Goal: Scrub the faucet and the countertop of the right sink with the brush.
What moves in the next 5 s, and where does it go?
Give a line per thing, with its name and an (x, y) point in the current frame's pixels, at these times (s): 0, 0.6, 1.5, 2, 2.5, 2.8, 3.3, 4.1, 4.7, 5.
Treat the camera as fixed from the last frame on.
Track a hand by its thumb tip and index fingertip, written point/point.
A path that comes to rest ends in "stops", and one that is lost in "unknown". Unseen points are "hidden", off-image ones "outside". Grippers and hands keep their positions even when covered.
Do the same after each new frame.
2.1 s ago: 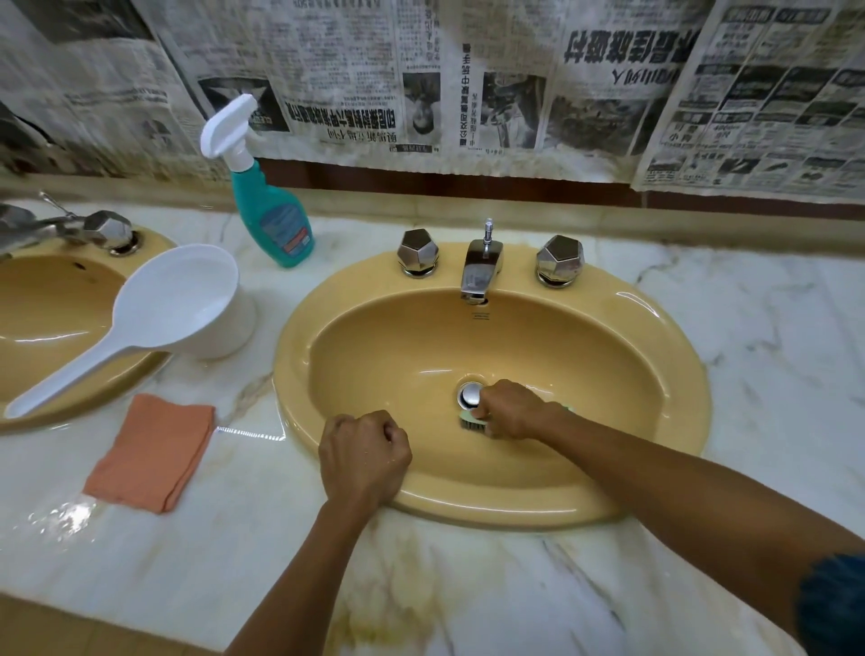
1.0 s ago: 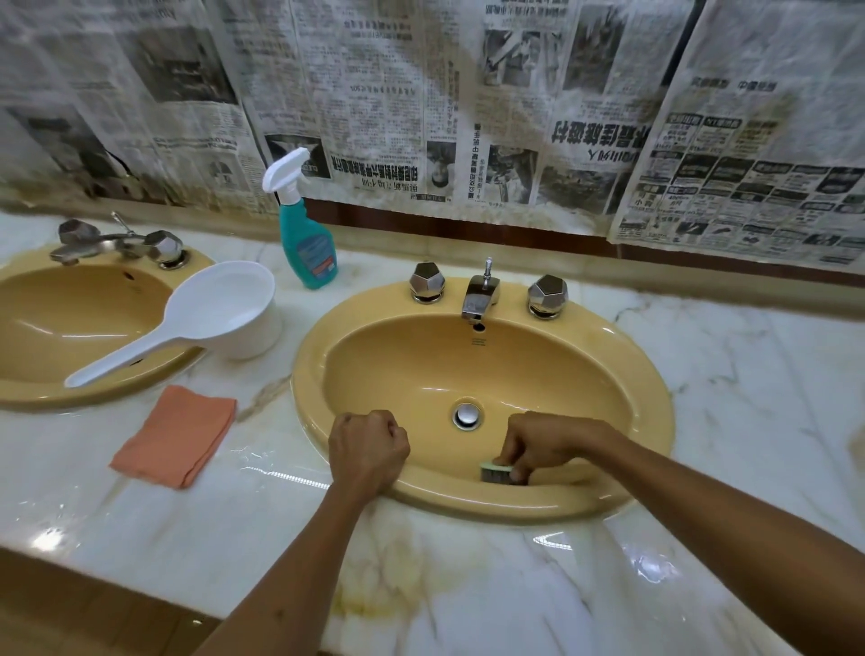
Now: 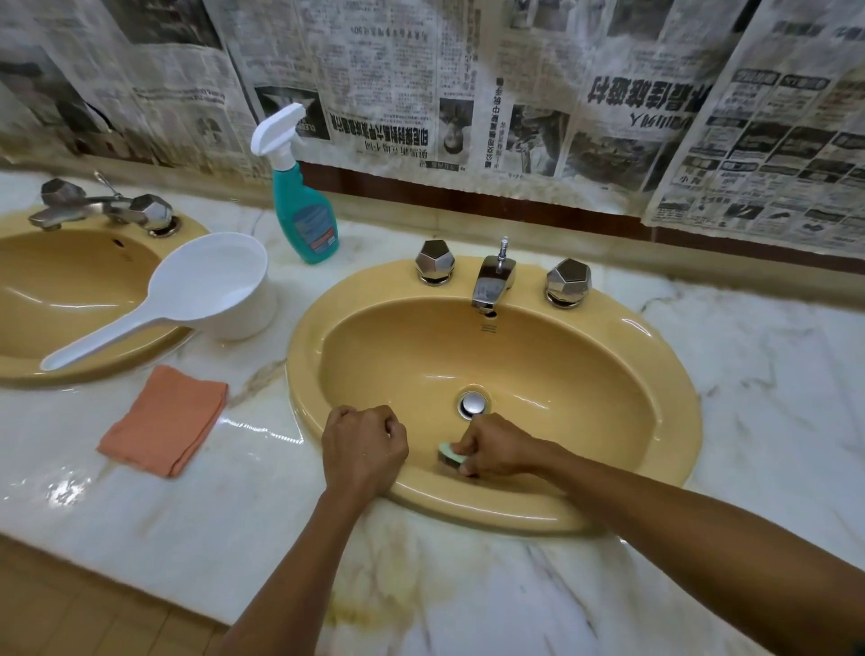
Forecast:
light green scrub brush: (456, 459) (420, 428) (386, 420) (454, 420) (412, 412) (397, 406) (421, 365) (337, 370) (412, 401) (415, 394)
left hand: (386, 420)/(395, 434) (392, 422)/(401, 432) (306, 369)/(312, 338) stops
right hand: (472, 474)/(484, 471) (428, 440)/(436, 442) (388, 420)/(403, 428) (453, 428)/(463, 430) (413, 425)/(413, 409) (401, 427)/(398, 415) (422, 377)/(421, 364) (338, 381)/(338, 367) (414, 409)/(416, 400) (416, 397)/(421, 392)

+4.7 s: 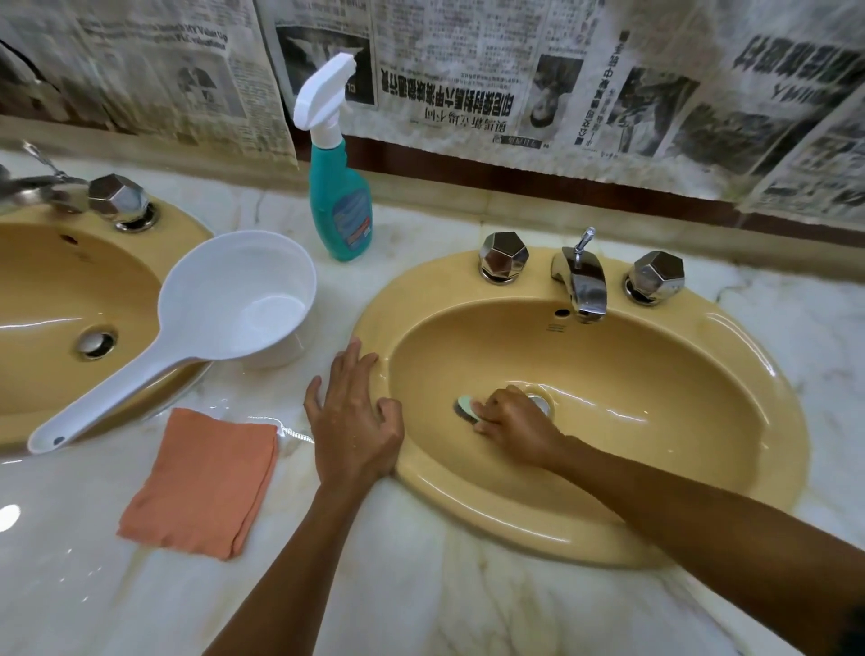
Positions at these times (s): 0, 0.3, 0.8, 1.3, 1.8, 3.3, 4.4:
light green scrub brush: (472, 411) (475, 404) (514, 404) (525, 380) (445, 380) (493, 351) (515, 343)
right hand: (478, 421)/(474, 409) (479, 409)/(478, 400) (521, 409)/(508, 386) (527, 388)/(538, 387) (448, 390)/(449, 398) (502, 348)/(507, 352) (517, 347)/(527, 351)

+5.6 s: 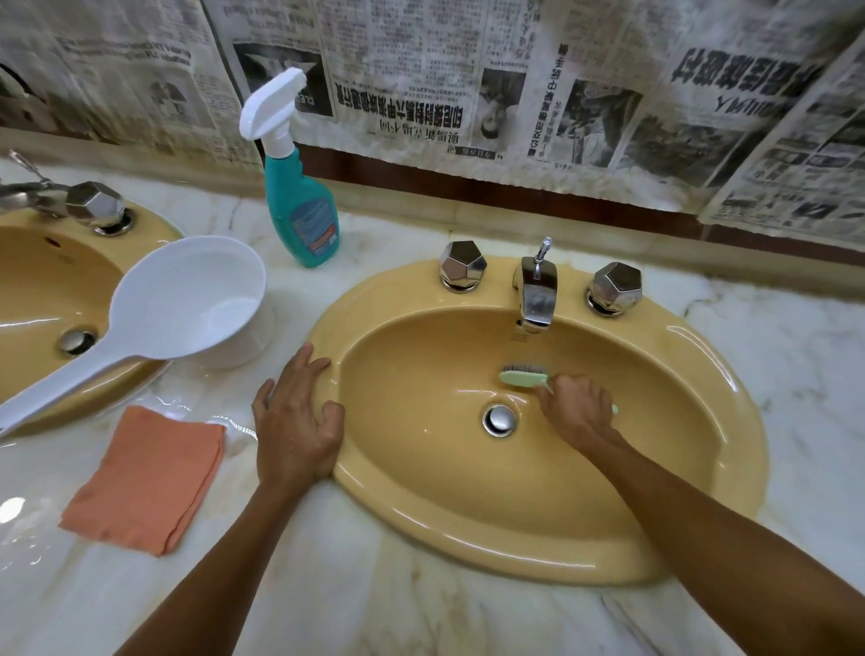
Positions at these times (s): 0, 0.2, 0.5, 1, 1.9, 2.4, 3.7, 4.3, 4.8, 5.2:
light green scrub brush: (541, 383) (527, 332) (529, 334) (507, 381) (540, 393) (555, 353) (574, 422) (476, 488) (586, 507) (649, 492)
right hand: (543, 380)/(557, 389) (532, 340)/(545, 353) (538, 339)/(552, 355) (511, 386)/(525, 389) (546, 391)/(555, 390) (562, 358)/(573, 367) (574, 429)/(598, 427) (481, 479)/(515, 501) (587, 493)/(602, 497) (654, 490)/(653, 473)

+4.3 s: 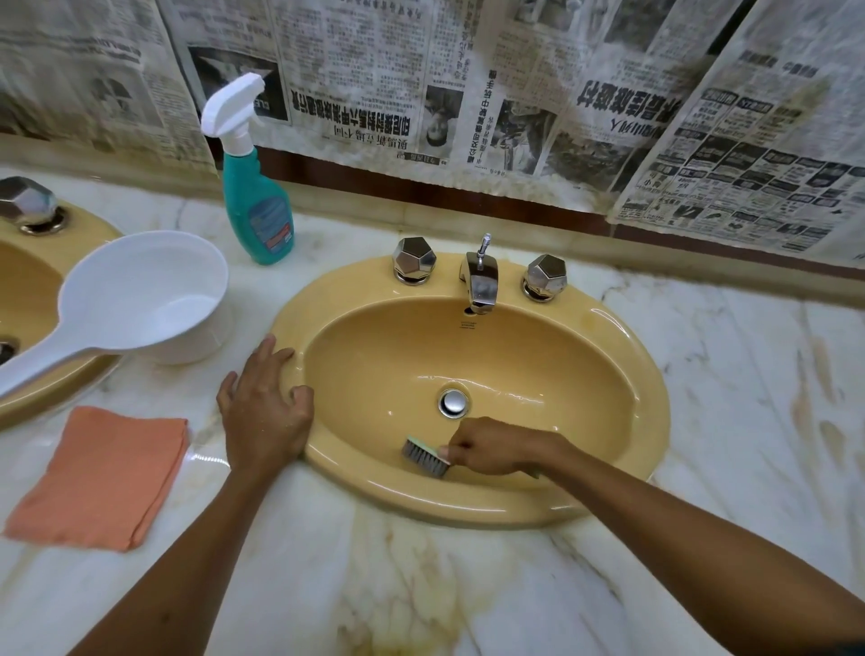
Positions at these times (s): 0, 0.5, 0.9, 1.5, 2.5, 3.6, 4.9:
light green scrub brush: (439, 459) (534, 463) (582, 444) (606, 426) (565, 322) (543, 380) (555, 455)
left hand: (298, 389)/(293, 356) (297, 391)/(292, 358) (298, 391)/(291, 357) (318, 403)/(292, 361) (326, 408)/(293, 365) stops
right hand: (443, 450)/(474, 465) (534, 452)/(546, 453) (587, 444)/(586, 431) (620, 419)/(606, 401) (548, 351)/(540, 351) (541, 366)/(525, 360) (581, 454)/(572, 450)

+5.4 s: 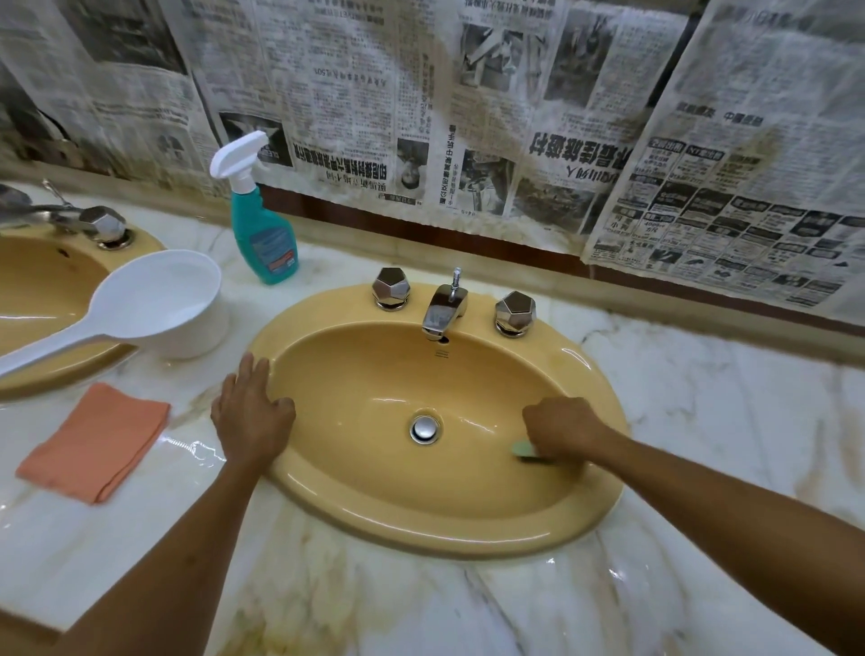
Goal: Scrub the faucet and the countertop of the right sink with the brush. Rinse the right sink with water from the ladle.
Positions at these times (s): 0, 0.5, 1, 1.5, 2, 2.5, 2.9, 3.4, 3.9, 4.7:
light green scrub brush: (528, 450) (445, 466) (388, 480) (285, 441) (189, 429) (181, 439) stops
white plastic ladle: (142, 310) (142, 310) (142, 310) (142, 310) (142, 310) (144, 307) (183, 317) (392, 383) (426, 380) (427, 386)
left hand: (286, 406)/(269, 377) (286, 403)/(266, 368) (288, 404)/(267, 368) (254, 391)/(257, 361) (81, 426)/(92, 402) (20, 349)/(52, 362) (66, 384)/(113, 388) (351, 455)/(351, 443) (417, 458)/(403, 429) (418, 459)/(405, 441)
right hand: (531, 452)/(543, 434) (453, 469)/(451, 465) (391, 488)/(402, 492) (257, 430)/(258, 451) (118, 449)/(165, 414) (180, 318)/(181, 336) (252, 346)/(243, 346) (448, 406)/(435, 407) (475, 378)/(467, 389) (488, 295)/(511, 314)

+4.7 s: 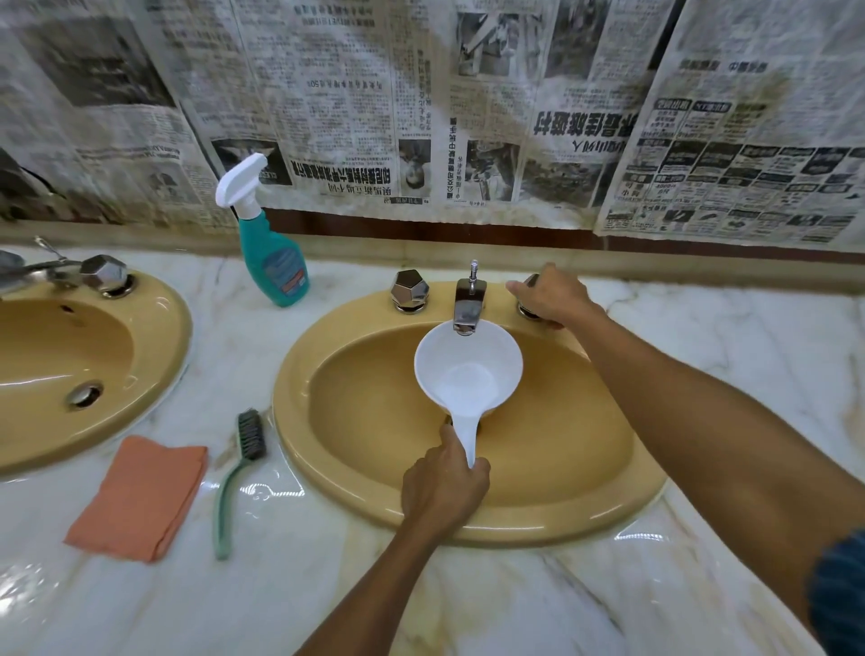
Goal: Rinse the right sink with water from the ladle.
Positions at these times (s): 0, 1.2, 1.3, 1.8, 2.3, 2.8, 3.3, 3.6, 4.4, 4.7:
left hand: (474, 455)/(456, 440) (469, 461)/(457, 441) (467, 462)/(457, 440) (467, 458)/(455, 439) (466, 458)/(455, 442) (466, 457)/(455, 442) (479, 447)/(466, 430) (482, 441)/(472, 440) (456, 455)/(466, 446) (455, 456)/(464, 445)
right hand: (511, 282)/(535, 298) (527, 289)/(528, 286) (528, 289)/(529, 286) (530, 300)/(522, 280) (531, 300)/(515, 284) stops

